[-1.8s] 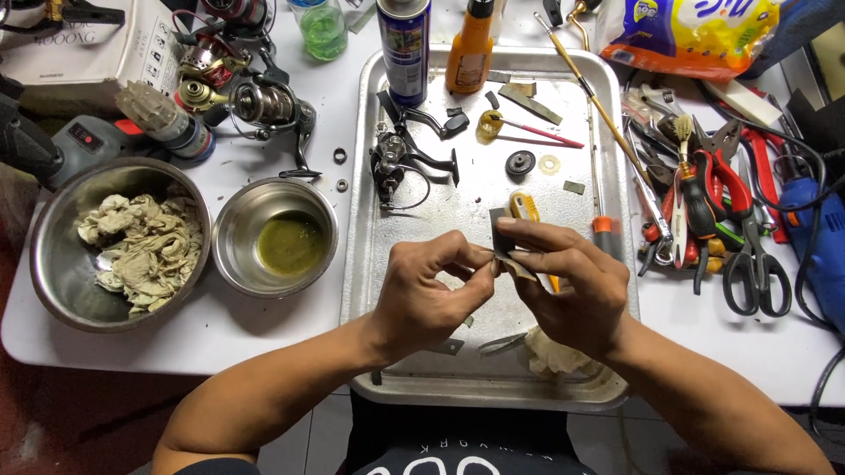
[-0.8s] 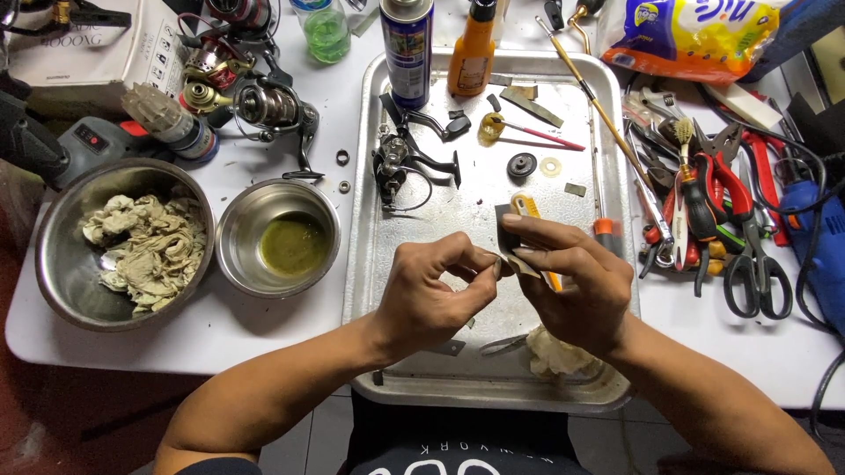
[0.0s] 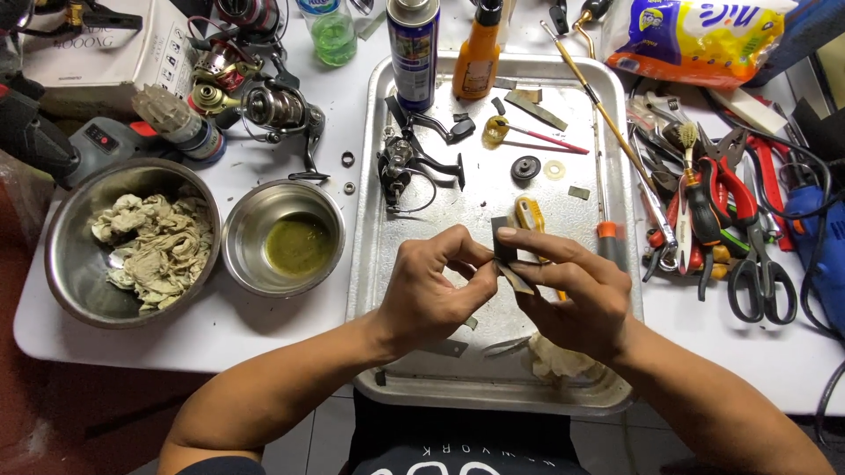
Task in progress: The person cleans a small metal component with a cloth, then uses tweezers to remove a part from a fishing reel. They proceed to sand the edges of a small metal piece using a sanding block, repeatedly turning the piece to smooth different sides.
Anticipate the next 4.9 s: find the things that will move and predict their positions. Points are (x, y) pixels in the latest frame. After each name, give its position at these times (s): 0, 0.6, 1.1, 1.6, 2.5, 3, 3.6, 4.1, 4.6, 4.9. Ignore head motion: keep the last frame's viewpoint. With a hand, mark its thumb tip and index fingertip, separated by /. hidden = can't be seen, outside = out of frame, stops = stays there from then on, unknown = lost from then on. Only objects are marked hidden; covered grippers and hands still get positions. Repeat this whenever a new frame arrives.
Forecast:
folded piece of sandpaper: (507, 251) (523, 238) (508, 248) (526, 235) (524, 258) (523, 265) (514, 269) (518, 263) (517, 260) (517, 257)
left hand: (498, 266)/(489, 266) (496, 255)/(488, 255) (497, 262)/(491, 264) (495, 254)/(493, 258) (497, 252)/(495, 251) (502, 259)/(503, 256) (501, 261)/(501, 258) (503, 255)/(505, 249) (501, 255)/(504, 251) (499, 247)/(502, 246)
right hand: (507, 275)/(508, 271) (525, 261)/(533, 262) (507, 269)/(511, 268) (526, 252)/(533, 253) (522, 247)/(523, 236) (520, 255)/(516, 252) (514, 257)/(514, 265) (511, 256)/(513, 263) (515, 252)/(514, 255) (512, 249)/(515, 253)

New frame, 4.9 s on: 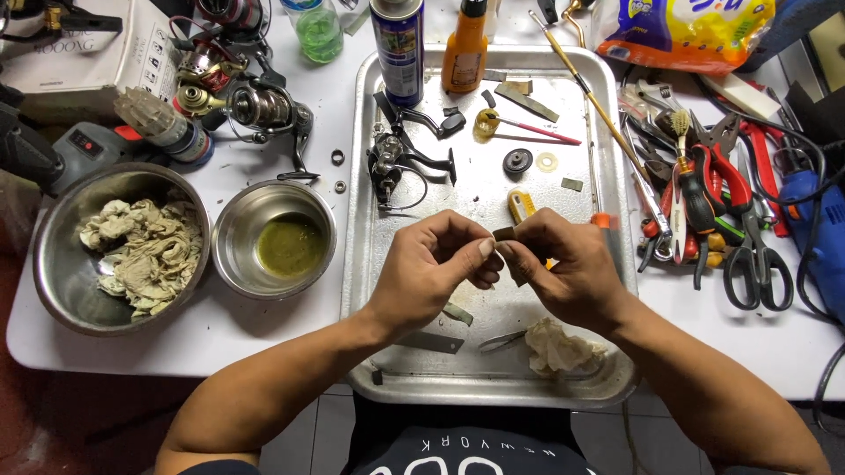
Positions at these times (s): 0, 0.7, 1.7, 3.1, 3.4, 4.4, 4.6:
folded piece of sandpaper: (510, 252) (506, 248) (501, 246) (507, 251) (527, 239) (529, 238) (539, 237)
tiny thin metal wire part: hidden hidden hidden (503, 271) (497, 250) (496, 247) (504, 256)
left hand: (491, 243)/(494, 242) (493, 245)/(494, 242) (502, 255)/(504, 253) (500, 258)/(504, 255) (490, 243)/(492, 244) (491, 243)/(492, 236) (495, 261)/(500, 255)
right hand: (505, 244)/(508, 249) (507, 240)/(509, 248) (500, 245)/(514, 257) (497, 258)/(510, 262) (523, 236)/(530, 252) (530, 224)/(532, 254) (544, 225)/(538, 259)

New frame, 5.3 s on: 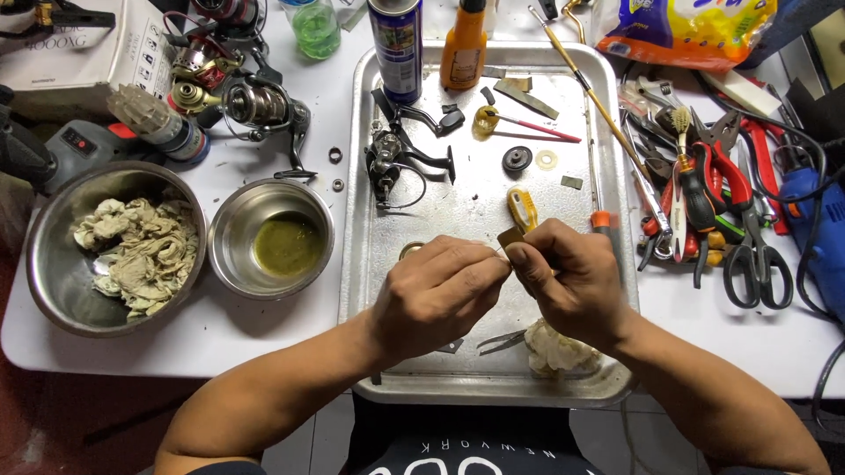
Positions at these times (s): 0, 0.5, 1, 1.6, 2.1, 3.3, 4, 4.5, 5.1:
left hand: (504, 267)/(511, 271) (503, 258)/(504, 250) (504, 265)/(503, 255) (500, 263)/(496, 257) (495, 259)/(492, 253) (497, 259)/(502, 274) (501, 264)/(508, 277) (489, 252)/(496, 268) (501, 274)/(495, 296)
right hand: (518, 243)/(523, 266) (509, 241)/(516, 265) (509, 243)/(519, 263) (508, 255)/(520, 265) (517, 251)/(526, 268) (505, 248)/(517, 266) (502, 248)/(518, 274) (517, 246)/(533, 265) (511, 258)/(516, 280)

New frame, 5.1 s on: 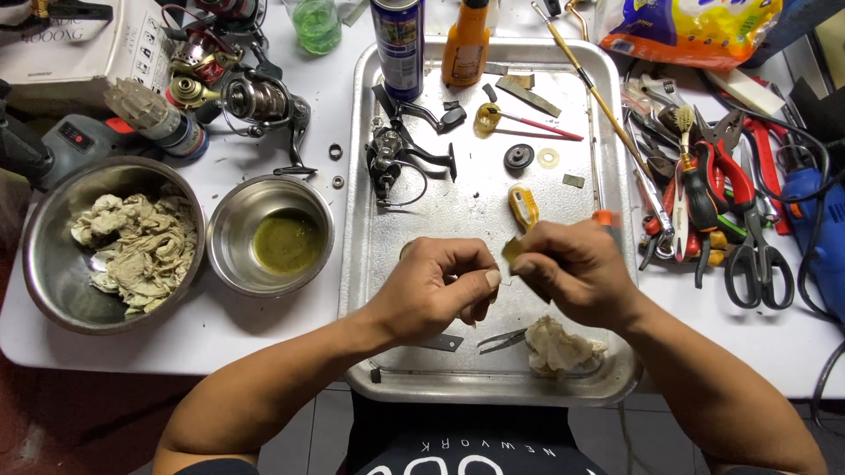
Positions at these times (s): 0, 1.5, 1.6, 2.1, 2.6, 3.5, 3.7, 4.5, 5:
folded piece of sandpaper: (516, 255) (509, 261) (522, 269) (529, 272) (507, 265) (507, 247) (507, 247) (536, 244) (530, 252)
tiny thin metal wire part: (499, 277) hidden (501, 266) (511, 269) hidden hidden hidden (498, 265) (501, 255)
left hand: (502, 274)/(495, 296) (503, 268)/(505, 291) (489, 258)/(501, 282) (504, 270)/(513, 291) (517, 284)/(517, 307) (503, 269)/(504, 295) (500, 262)/(501, 292) (492, 254)/(497, 271) (493, 252)/(501, 265)
right hand: (512, 258)/(517, 279) (503, 253)/(513, 276) (508, 251)/(521, 275) (529, 264)/(530, 290) (505, 265)/(520, 287) (503, 245)/(524, 273) (506, 243)/(525, 274) (539, 232)/(542, 275) (529, 244)/(532, 277)

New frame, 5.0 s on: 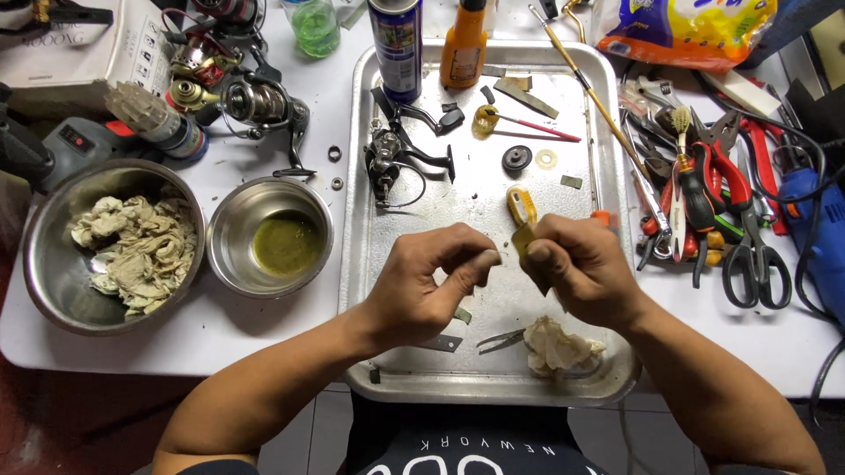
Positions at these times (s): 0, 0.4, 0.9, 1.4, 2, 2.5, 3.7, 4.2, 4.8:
folded piece of sandpaper: (529, 253) (519, 265) (521, 263) (509, 275) (500, 290) (538, 260) (513, 275) stops
tiny thin metal wire part: (500, 256) (505, 259) (511, 259) (504, 265) (497, 276) (490, 255) (497, 266) stops
left hand: (492, 252)/(501, 265) (500, 257)/(505, 271) (503, 258)/(512, 261) (500, 264)/(496, 284) (496, 272)/(492, 290) (487, 250)/(489, 264) (502, 266)/(504, 288) stops
right hand: (528, 245)/(532, 278) (513, 255)/(508, 257) (522, 259)/(513, 253) (528, 258)/(514, 268) (518, 270)/(509, 284) (525, 247)/(521, 242) (509, 259)/(509, 252) stops

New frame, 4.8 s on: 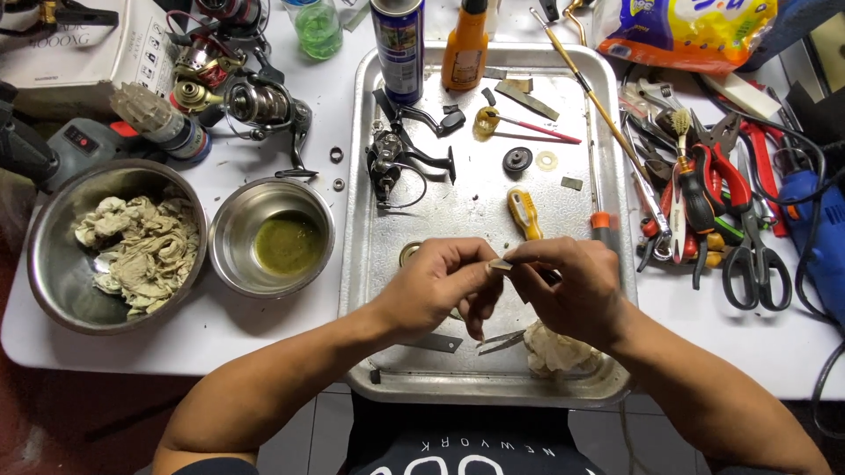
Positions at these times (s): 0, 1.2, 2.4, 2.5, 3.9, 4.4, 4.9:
folded piece of sandpaper: (511, 273) (501, 258) (503, 247) (505, 243) (493, 232) stops
tiny thin metal wire part: (495, 265) (498, 242) (498, 254) (499, 258) (497, 242) (501, 244) (495, 239)
left hand: (502, 266)/(506, 287) (490, 255)/(487, 262) (493, 254)/(501, 266) (494, 254)/(502, 266) (491, 250)/(489, 259) (497, 258)/(496, 264) (487, 251)/(488, 260)
right hand: (512, 255)/(510, 251) (505, 241)/(497, 255) (502, 251)/(511, 238) (506, 249)/(517, 237) (504, 245)/(507, 229) stops

